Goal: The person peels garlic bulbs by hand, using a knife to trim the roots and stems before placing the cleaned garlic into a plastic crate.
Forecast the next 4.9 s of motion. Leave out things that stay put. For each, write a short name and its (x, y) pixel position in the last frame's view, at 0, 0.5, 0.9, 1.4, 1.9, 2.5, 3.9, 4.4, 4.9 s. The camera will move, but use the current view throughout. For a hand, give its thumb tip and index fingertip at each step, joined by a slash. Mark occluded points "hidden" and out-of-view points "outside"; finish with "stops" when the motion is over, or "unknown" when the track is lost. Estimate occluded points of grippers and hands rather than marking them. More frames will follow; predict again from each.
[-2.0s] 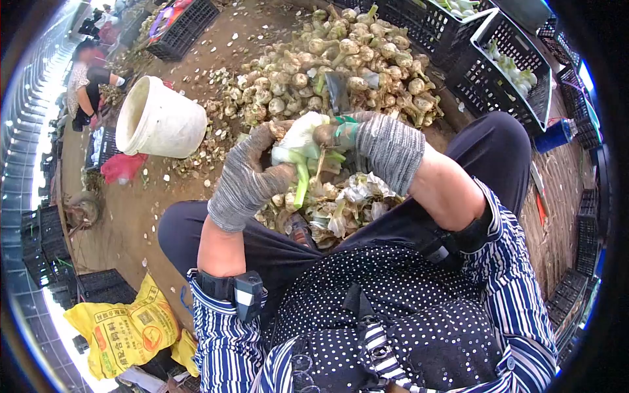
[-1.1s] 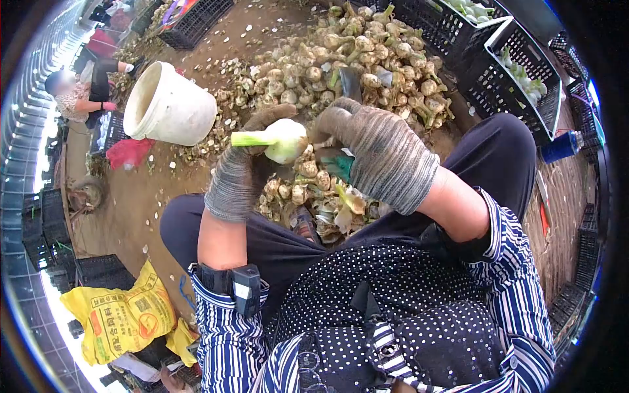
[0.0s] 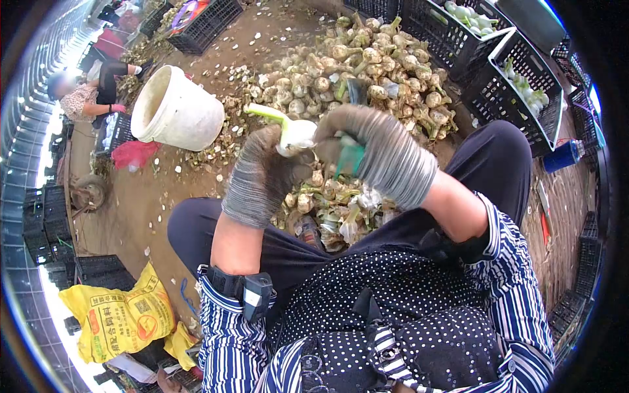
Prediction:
white garlic bulb with green stem: (297, 136) (293, 154) (276, 144) (220, 137) (230, 178) (260, 169) (273, 185) (296, 190) (288, 183)
garlic bulb with green stem: hidden hidden hidden hidden hidden (291, 123) (288, 147) (313, 150) (316, 157)
left hand: (269, 126)/(300, 122) (272, 126)/(305, 129) (251, 116)/(277, 118) (192, 134)/(226, 114) (205, 153)/(227, 128) (255, 128)/(259, 123) (264, 133)/(293, 132) (321, 164)/(313, 133) (327, 179)/(311, 119)
right hand: (328, 150)/(325, 145) (324, 166)/(319, 165) (328, 233)/(308, 211) (335, 155)/(343, 144) (359, 172)/(359, 168) (312, 139)/(317, 136) (332, 152)/(334, 151) (329, 169)/(327, 164) (338, 160)/(334, 161)

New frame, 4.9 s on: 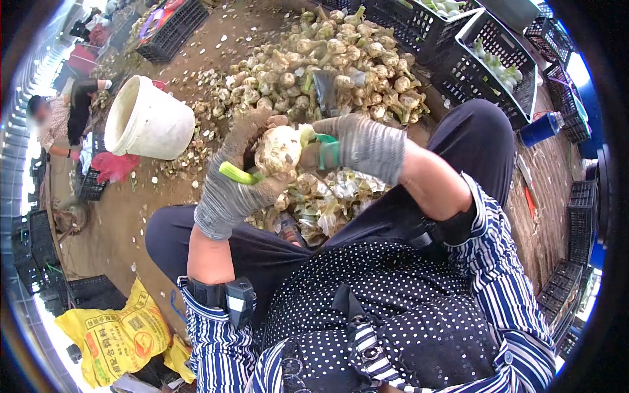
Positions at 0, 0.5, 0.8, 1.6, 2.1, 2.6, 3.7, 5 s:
white garlic bulb with green stem: (252, 179) (271, 166) (256, 169) (255, 176) (272, 222) (274, 207) (276, 185) (271, 199)
garlic bulb with green stem: (278, 149) (290, 146) (284, 140) (296, 133) (327, 173) (296, 162) (287, 139) (290, 150)
left hand: (291, 170)/(269, 111) (301, 160)/(289, 132) (294, 161)/(280, 119) (258, 149)/(261, 121) (308, 225)/(318, 172) (309, 198)/(302, 132) (271, 129)/(293, 129) (297, 164)/(299, 145)
right hand: (301, 150)/(298, 152) (313, 136)/(307, 128) (320, 108)/(314, 113) (314, 105)/(311, 96) (352, 107)/(317, 96) (360, 85)/(332, 80) (312, 140)/(310, 124) (311, 150)/(310, 142)

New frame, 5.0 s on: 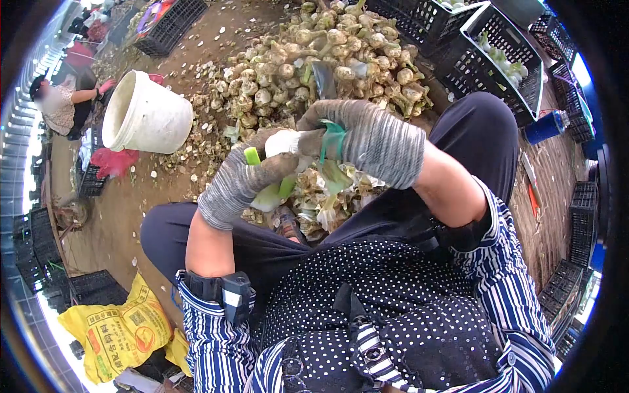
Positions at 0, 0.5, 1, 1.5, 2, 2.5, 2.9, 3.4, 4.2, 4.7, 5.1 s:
white garlic bulb with green stem: (265, 196) (246, 217) (287, 176) (241, 140) (246, 145) (208, 167) (193, 179) (201, 177) (228, 173) (251, 188) (253, 188)
garlic bulb with green stem: (284, 145) (260, 172) (307, 125) (330, 118) (351, 126) hidden hidden hidden hidden hidden hidden
garlic bulb with long green stem: hidden hidden hidden hidden hidden hidden hidden hidden (227, 111) (268, 142) (273, 147)
left hand: (292, 160)/(294, 139) (244, 198)/(277, 136) (288, 118)/(307, 119) (222, 99)/(237, 92) (220, 98)/(228, 124) (184, 135)/(199, 125) (162, 166)/(184, 149) (170, 153)/(194, 138) (187, 117)/(224, 109) (251, 139)/(265, 119) (255, 148)/(278, 128)
right hand: (305, 146)/(305, 137) (345, 127)/(324, 111) (307, 149)/(307, 112) (334, 113)/(322, 112) (347, 112)/(346, 123) (287, 129)/(284, 111) (308, 180)/(304, 171) (310, 190)/(306, 180) (241, 113)/(246, 100) (296, 141)/(310, 137) (304, 154)/(300, 150)

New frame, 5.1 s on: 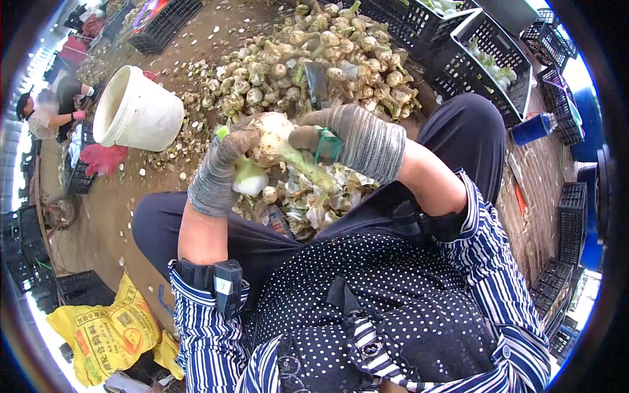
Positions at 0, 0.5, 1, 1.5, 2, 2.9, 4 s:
white garlic bulb with green stem: (250, 178) (254, 173) (255, 166) (250, 163) (242, 196) (232, 160) (235, 167)
garlic bulb with long green stem: (270, 138) (278, 114) (286, 143) (284, 137) (259, 149) (239, 113) (232, 119)
left hand: (254, 137)/(274, 121) (266, 136)/(258, 97) (290, 166)/(283, 118) (282, 163)/(276, 122) (248, 172)/(259, 119) (197, 115)/(238, 105) (203, 113)/(246, 108)
right hand: (301, 144)/(296, 142) (300, 132)/(295, 123) (304, 124)/(302, 135) (304, 146)/(307, 147) (326, 148)/(317, 139) (302, 142)/(283, 126) (330, 178)/(314, 167)

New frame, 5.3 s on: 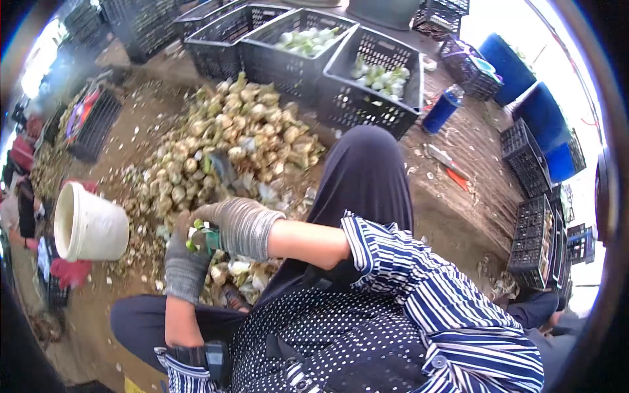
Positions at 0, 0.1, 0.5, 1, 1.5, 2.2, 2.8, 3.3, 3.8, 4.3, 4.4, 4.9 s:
white garlic bulb with green stem: (197, 248) (198, 243) (175, 268) (146, 280) (145, 280) (163, 272) (174, 273) (169, 269) (165, 279) (177, 278) (178, 282) (181, 278)
garlic bulb with long green stem: (206, 234) (206, 230) (238, 222) hidden hidden hidden hidden hidden hidden hidden hidden hidden
garlic bulb with brown root end: hidden hidden hidden hidden (210, 250) (159, 230) (167, 242) (163, 234) (161, 243) (171, 235) (177, 240) (180, 241)
left hand: (206, 233)/(197, 214) (210, 235)/(194, 212) (170, 236)/(172, 233) (119, 255)/(132, 257) (118, 257)/(134, 256) (140, 240)/(148, 235) (145, 233)/(172, 225) (128, 229)/(165, 215) (130, 242)/(162, 217) (177, 249)/(169, 226) (183, 258)/(170, 227) (180, 261)/(179, 220)
right hand: (199, 244)/(197, 219) (201, 230)/(205, 215) (235, 199)/(241, 195) (193, 154)/(194, 151) (222, 249)/(212, 247) (157, 250)/(170, 230) (175, 251)/(195, 235) (180, 227)/(177, 223) (190, 252)/(184, 249) (193, 230)/(192, 221) (196, 232)/(198, 227) (188, 212)/(191, 211)

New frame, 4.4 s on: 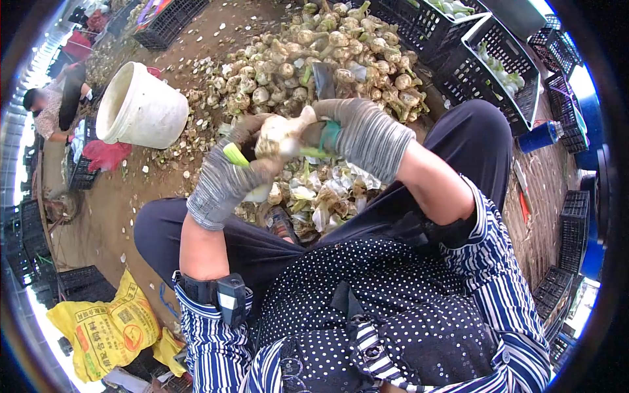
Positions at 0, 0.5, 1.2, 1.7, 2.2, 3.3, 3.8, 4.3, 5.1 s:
white garlic bulb with green stem: (257, 190) (272, 186) (260, 184) (257, 183) (260, 166) (245, 172) (263, 175) (271, 194) (264, 184)
garlic bulb with brown root end: (277, 138) (287, 139) (282, 146) (276, 136) (290, 142) (254, 123) (275, 130) (290, 152) (270, 139)
left hand: (281, 162)/(270, 119) (289, 164)/(291, 114) (274, 135)/(285, 125) (266, 139)/(266, 110) (296, 162)/(286, 123) (209, 124)/(254, 112) (246, 123)/(276, 121) (254, 151)/(296, 125) (237, 126)/(279, 117)
right hand: (310, 136)/(310, 131) (316, 108)/(311, 109) (293, 159)/(302, 148) (301, 130)/(294, 141) (311, 126)/(306, 127) (312, 137)/(305, 116) (304, 151)/(299, 131) (326, 136)/(310, 119) (304, 141)/(290, 116)

